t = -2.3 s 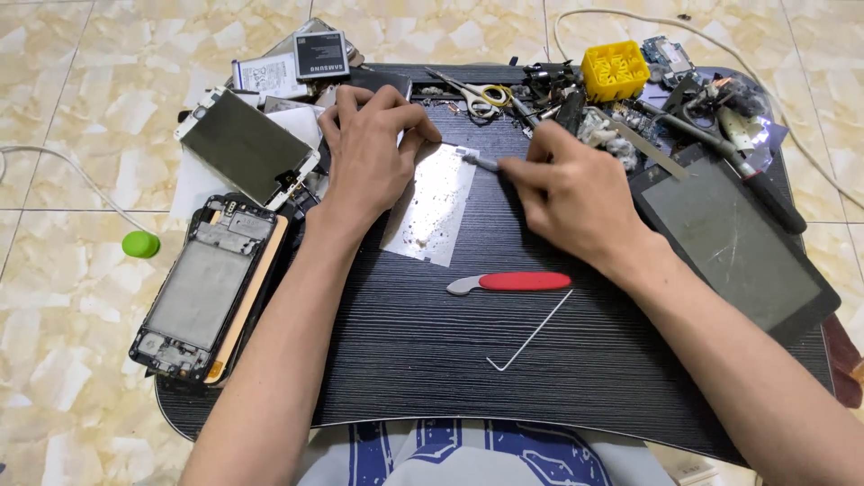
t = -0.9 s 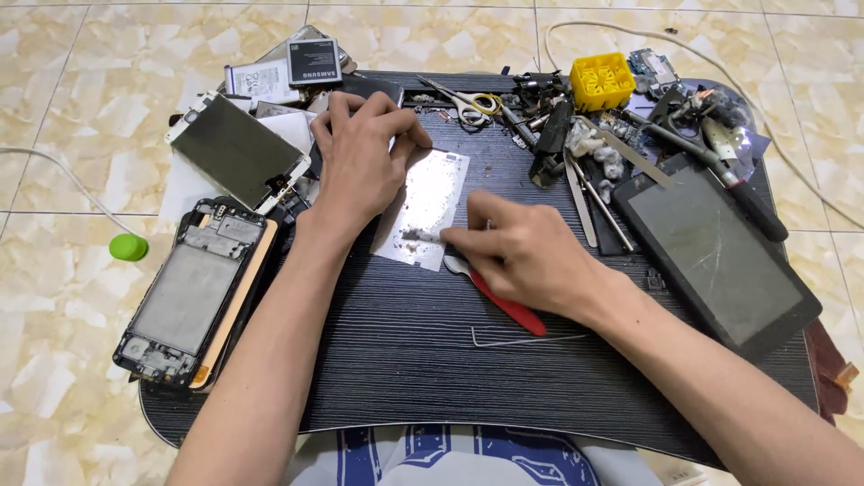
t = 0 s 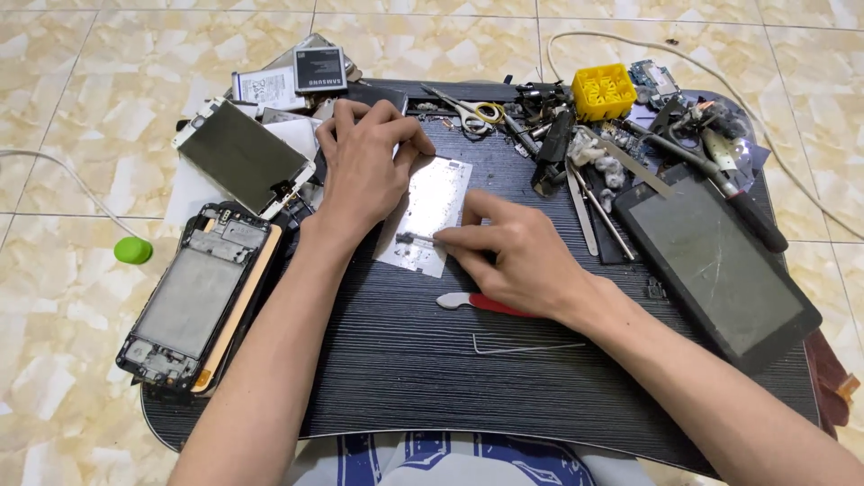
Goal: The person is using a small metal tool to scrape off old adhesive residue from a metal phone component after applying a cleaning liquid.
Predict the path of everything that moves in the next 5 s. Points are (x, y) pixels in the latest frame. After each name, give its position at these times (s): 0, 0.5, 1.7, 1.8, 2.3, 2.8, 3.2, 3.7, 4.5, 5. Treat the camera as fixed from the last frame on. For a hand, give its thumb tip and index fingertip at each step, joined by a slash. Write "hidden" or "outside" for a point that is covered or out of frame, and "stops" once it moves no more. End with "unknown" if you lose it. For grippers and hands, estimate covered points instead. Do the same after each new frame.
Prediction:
metal tweezers: (428, 239) (425, 262) (427, 258) (427, 248) (430, 247) (476, 189) (499, 145) (538, 137) (510, 154) (441, 172)
small dirty cotton wad: (405, 238) (401, 258) (401, 256) (401, 245) (404, 243) (443, 176) (475, 119) hidden hidden hidden
left hand: (415, 143)/(428, 155) (415, 145)/(426, 157) (416, 145)/(428, 157) (416, 146)/(430, 156) (416, 146)/(430, 156) (415, 135)/(434, 140) (443, 133)/(451, 109) (502, 127)/(496, 127) (453, 119)/(431, 134) (342, 119)/(364, 96)
right hand: (455, 244)/(437, 243) (456, 269)/(434, 271) (452, 262)/(434, 259) (450, 255)/(432, 253) (453, 251)/(434, 247) (478, 203)/(464, 189) (515, 162)/(501, 154) (555, 155)/(551, 139) (527, 173)/(527, 149) (463, 183)/(456, 170)

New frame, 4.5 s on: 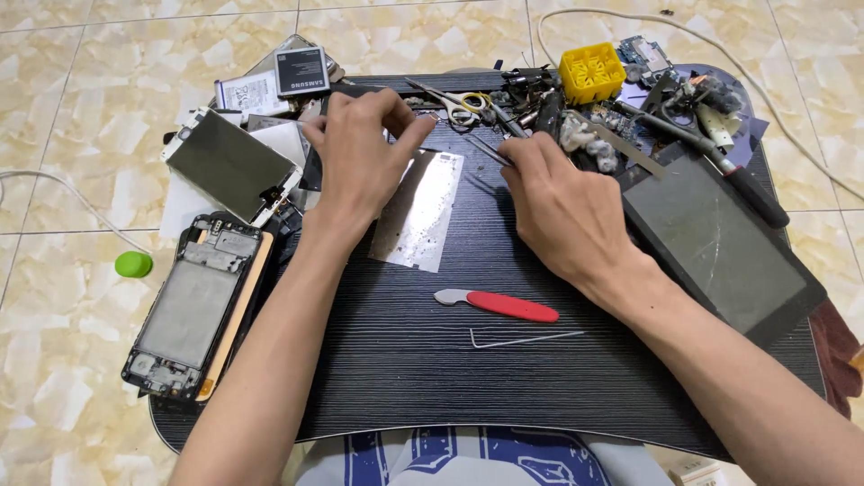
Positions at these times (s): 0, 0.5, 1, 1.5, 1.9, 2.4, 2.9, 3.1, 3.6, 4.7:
metal tweezers: (491, 153) (423, 175) (384, 153) (438, 194) (437, 200) (430, 206) (424, 219) (427, 218) (441, 177) hidden
small gray cotton wad: (358, 143) (358, 143) (357, 148) (412, 190) (412, 198) (407, 204) (400, 215) (400, 218) (412, 173) hidden
left hand: (434, 120)/(414, 137) (322, 128)/(342, 103) (331, 148)/(337, 129) (372, 155)/(364, 135) (395, 182)/(366, 102) (401, 184)/(363, 101) (396, 211)/(381, 110) (395, 224)/(379, 119) (396, 174)/(375, 104) (400, 172)/(379, 105)
right hand: (510, 171)/(508, 147) (446, 185)/(438, 172) (405, 146)/(389, 149) (463, 195)/(451, 192) (460, 209)/(450, 197) (459, 218)/(439, 211) (449, 231)/(433, 218) (455, 228)/(437, 216) (463, 186)/(456, 175) (437, 262)/(415, 254)

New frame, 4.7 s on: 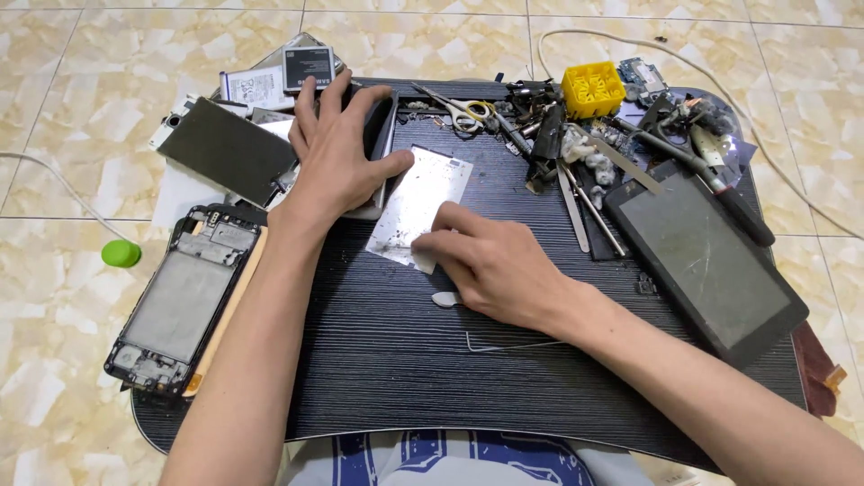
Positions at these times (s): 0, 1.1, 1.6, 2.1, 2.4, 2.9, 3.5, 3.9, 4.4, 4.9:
metal tweezers: hidden (433, 219) (421, 222) (409, 225) (425, 216) (432, 264) (454, 253) (456, 249) (476, 213) (450, 257)
small gray cotton wad: hidden (405, 213) (394, 219) (383, 225) (397, 210) (404, 267) (427, 247) (428, 246) (454, 203) (426, 251)
right hand: (443, 256)/(421, 247) (460, 229)/(447, 221) (445, 254)/(421, 248) (442, 236)/(418, 226) (461, 226)/(430, 217) (474, 271)/(441, 264) (491, 265)/(460, 254) (492, 255)/(462, 251) (513, 228)/(488, 214) (492, 266)/(461, 258)

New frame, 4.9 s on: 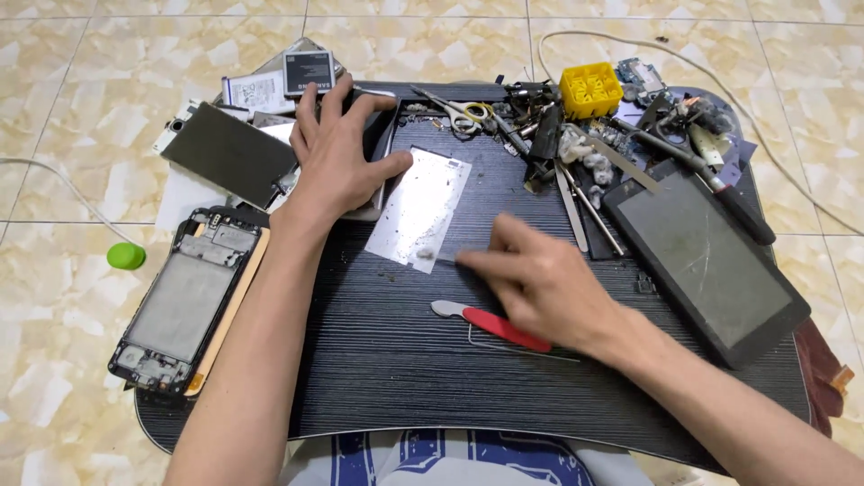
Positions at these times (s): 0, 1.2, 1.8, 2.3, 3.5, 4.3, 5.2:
metal tweezers: (450, 259) (448, 253) (445, 244) (447, 252) (450, 259) (471, 208) (467, 201)
shiny metal plate: (419, 209) (418, 212) (417, 211) (419, 212) (417, 210) (422, 214) (416, 231)
small gray cotton wad: (425, 254) (424, 245) (425, 234) (421, 247) (427, 255) (450, 201) (448, 192)
left hand: (406, 166)/(390, 110) (407, 168)/(391, 110) (406, 168)/(390, 110) (405, 170)/(390, 111) (404, 166)/(389, 106) (416, 171)/(390, 115) (422, 214)/(400, 100)
right hand: (491, 268)/(460, 260) (490, 267)/(455, 252) (479, 258)/(450, 243) (487, 261)/(452, 250) (497, 272)/(461, 260) (504, 221)/(483, 209) (499, 219)/(479, 199)

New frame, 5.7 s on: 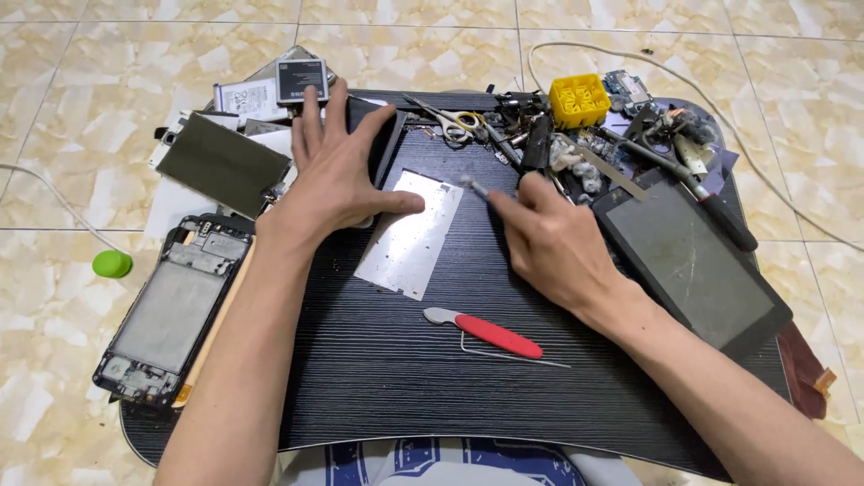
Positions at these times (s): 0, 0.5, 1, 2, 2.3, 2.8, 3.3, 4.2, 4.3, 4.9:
metal tweezers: (482, 192) (451, 223) (480, 184) (457, 222) (458, 213) (451, 206) (441, 205) (458, 189) (429, 192) (443, 198)
small gray cotton wad: (466, 180) (431, 214) (462, 173) (439, 210) (440, 200) (434, 194) (427, 192) (443, 177) (416, 180) (429, 186)
left hand: (419, 216)/(388, 108) (418, 216)/(390, 109) (418, 214)/(390, 110) (420, 208)/(390, 113) (421, 208)/(394, 113) (421, 210)/(394, 116) (424, 209)/(393, 113) (421, 206)/(388, 103) (423, 205)/(392, 103) (431, 206)/(412, 104)
right hand: (508, 213)/(490, 190) (486, 241)/(461, 218) (503, 204)/(483, 186) (491, 244)/(469, 215) (484, 224)/(466, 203) (481, 234)/(461, 201) (464, 221)/(450, 202) (480, 214)/(462, 192) (441, 216)/(438, 198) (466, 213)/(453, 196)

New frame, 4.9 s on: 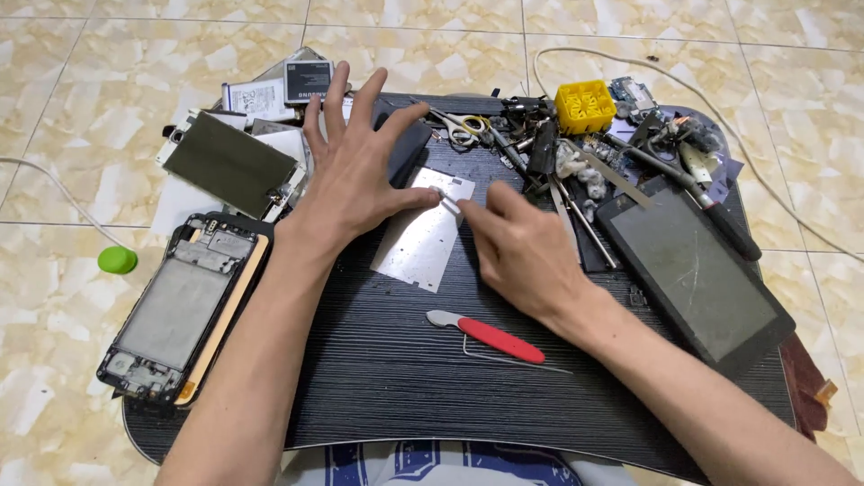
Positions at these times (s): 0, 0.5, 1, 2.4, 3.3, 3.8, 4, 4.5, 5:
metal tweezers: (452, 204) (460, 199) (452, 197) hidden (411, 278) (471, 202) (439, 250) (452, 208) (460, 193)
small gray cotton wad: (439, 192) (442, 189) (430, 189) hidden (386, 274) (452, 193) (414, 245) (432, 197) (436, 182)
left hand: (439, 211)/(423, 110) (407, 194)/(393, 111) (409, 197)/(385, 98) (409, 197)/(382, 101) (410, 198)/(382, 104) (409, 196)/(382, 103) (412, 197)/(384, 106) (417, 198)/(388, 108) (403, 160)/(395, 126)
right hand: (475, 219)/(462, 202) (480, 216)/(468, 205) (477, 213)/(459, 204) (448, 276)/(413, 267) (454, 292)/(418, 283) (499, 220)/(482, 206) (476, 263)/(443, 253) (480, 228)/(457, 214) (485, 209)/(465, 199)

